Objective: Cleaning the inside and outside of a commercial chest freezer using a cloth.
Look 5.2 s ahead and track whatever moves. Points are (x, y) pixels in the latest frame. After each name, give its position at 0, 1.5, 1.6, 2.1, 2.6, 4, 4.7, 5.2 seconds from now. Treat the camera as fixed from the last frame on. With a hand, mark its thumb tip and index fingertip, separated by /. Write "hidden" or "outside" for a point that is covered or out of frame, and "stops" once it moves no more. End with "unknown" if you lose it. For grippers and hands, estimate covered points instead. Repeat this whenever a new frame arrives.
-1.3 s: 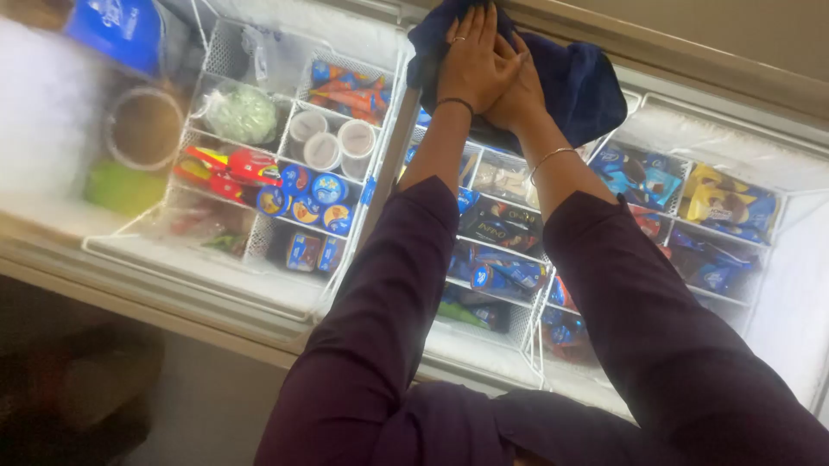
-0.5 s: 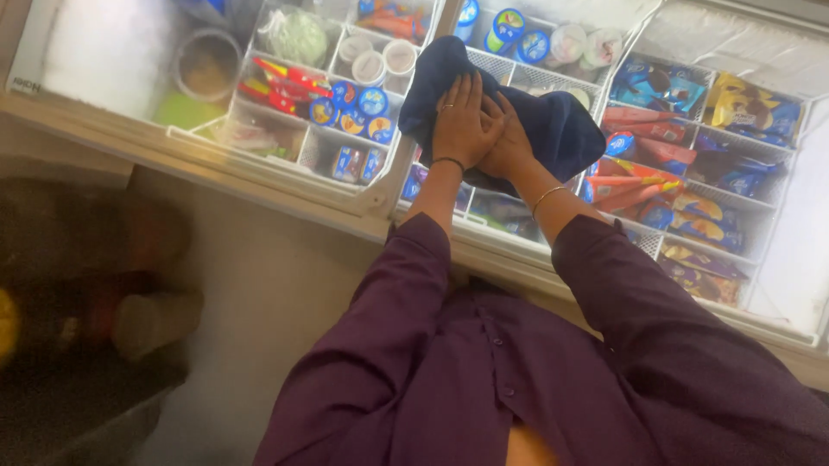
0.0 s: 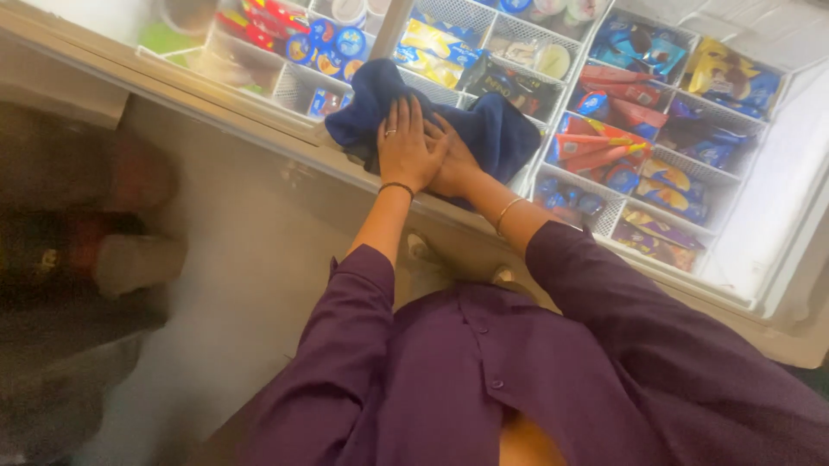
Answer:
dark blue cloth: (434, 129) outside outside outside (755, 82) (463, 28) (569, 88) (705, 208)
left hand: (449, 137)/(411, 96) outside outside outside (767, 93)/(781, 48) (432, 25)/outside (571, 95)/(565, 62) (704, 229)/(723, 195)
right hand: (409, 179)/(395, 141) (817, 77)/outside (828, 59)/outside outside (701, 95)/(730, 54) (423, 55)/(413, 18) (536, 117)/(549, 73) (651, 227)/(692, 186)

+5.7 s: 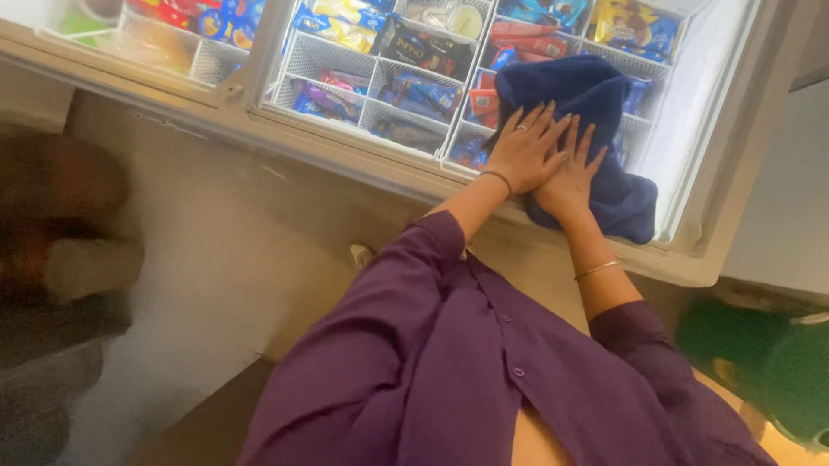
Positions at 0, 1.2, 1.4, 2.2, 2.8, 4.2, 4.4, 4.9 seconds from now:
dark blue cloth: (573, 142) (85, 42) (135, 58) (86, 23) outside outside outside outside
left hand: (564, 158)/(568, 116) (69, 33)/(60, 15) (125, 26)/outside (93, 37)/outside outside unknown
right hand: (530, 166)/(555, 121) (116, 65)/(96, 21) (158, 63)/(136, 17) (76, 58)/(39, 17) outside outside outside outside

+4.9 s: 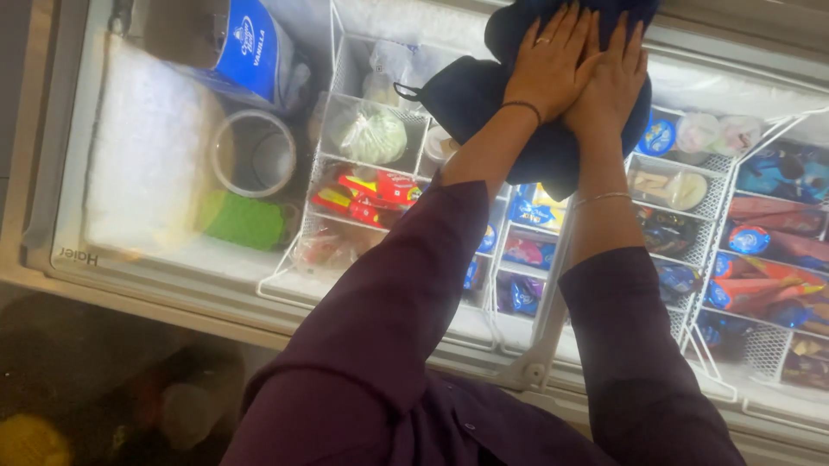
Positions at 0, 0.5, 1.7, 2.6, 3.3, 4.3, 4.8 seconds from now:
dark blue cloth: (544, 93) (526, 201) (239, 239) (355, 150) (486, 271) (132, 266) (191, 285)
left hand: (600, 59)/(590, 8) (552, 203)/(543, 158) (220, 213)/(190, 184) (367, 84)/(367, 90) (500, 307)/(508, 259) (78, 254)/(59, 236) (150, 284)/(122, 270)
right hand: (565, 69)/(596, 11) (528, 201)/(554, 163) (217, 214)/(198, 173) (355, 94)/(367, 74) (483, 285)/(525, 261) (85, 265)/(55, 229) unknown

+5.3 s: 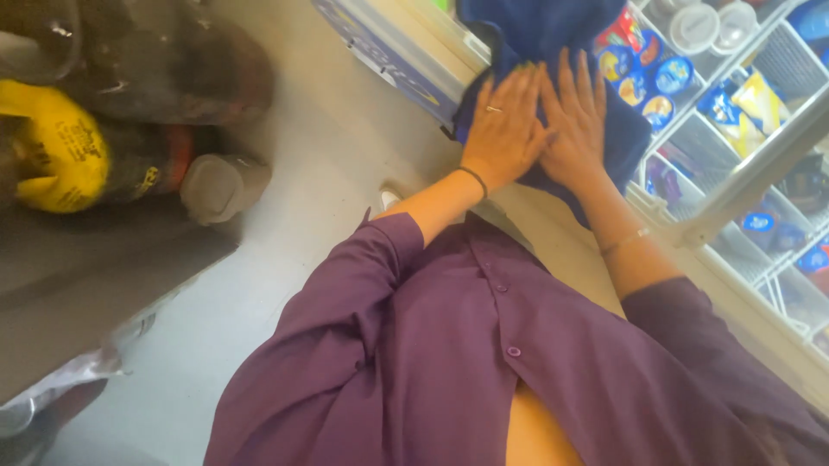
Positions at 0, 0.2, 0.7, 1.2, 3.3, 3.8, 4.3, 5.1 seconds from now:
dark blue cloth: (551, 104) (624, 147) (685, 175) (507, 31) hidden hidden hidden outside
left hand: (555, 133)/(537, 71) (624, 201)/(625, 139) (645, 235)/(675, 168) (480, 22)/outside unknown
right hand: (529, 118)/(544, 66) (597, 174)/(632, 131) (622, 213)/(679, 170) (464, 26)/outside unknown

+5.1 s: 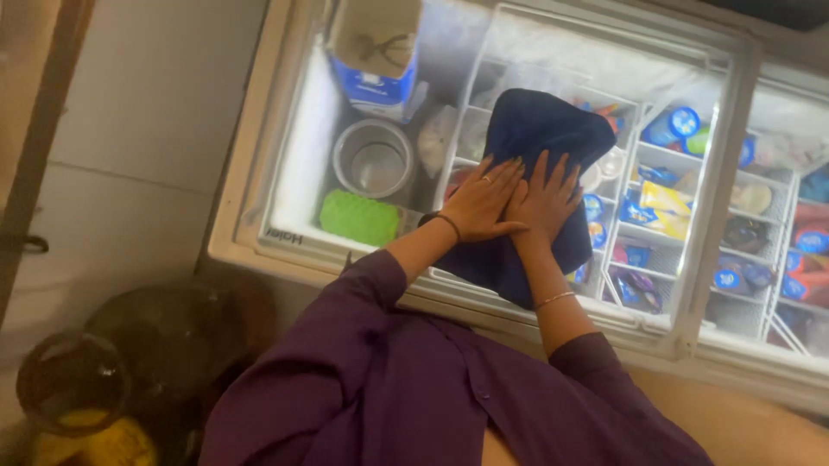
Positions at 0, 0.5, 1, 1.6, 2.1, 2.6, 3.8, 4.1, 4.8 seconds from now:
dark blue cloth: (525, 194) (336, 211) (281, 208) (312, 89) (330, 7) (337, 37) (270, 186) (269, 206) (545, 269)
left hand: (528, 227)/(521, 169) (297, 220)/(281, 197) (227, 192)/(200, 162) (289, 36)/outside outside (323, 5)/outside (275, 214)/(240, 180) (306, 235)/(273, 207) (586, 351)/(585, 301)
right hand: (522, 179)/(547, 150) (290, 181)/(277, 178) (228, 186)/(227, 147) (282, 42)/(286, 3) outside (275, 4)/outside (264, 209)/(262, 177) (300, 246)/(294, 216) (536, 299)/(540, 273)

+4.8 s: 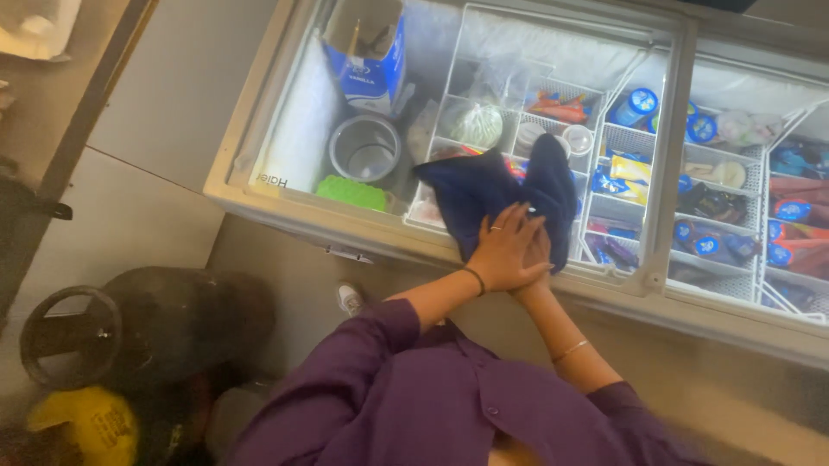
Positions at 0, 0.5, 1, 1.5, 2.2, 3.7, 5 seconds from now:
dark blue cloth: (505, 201) (577, 235) (465, 248) (449, 277) (438, 247) (340, 165) (294, 58)
left hand: (545, 269)/(539, 218) (577, 302)/(592, 263) (435, 235)/(446, 222) (425, 251)/(419, 215) (345, 211)/(339, 182) (380, 188)/(357, 152) (287, 74)/(263, 41)
right hand: (503, 238)/(506, 214) (544, 265)/(556, 247) (485, 241)/(475, 224) (455, 255)/(449, 224) (545, 227)/(542, 194) (329, 187)/(330, 149) (289, 52)/(292, 23)

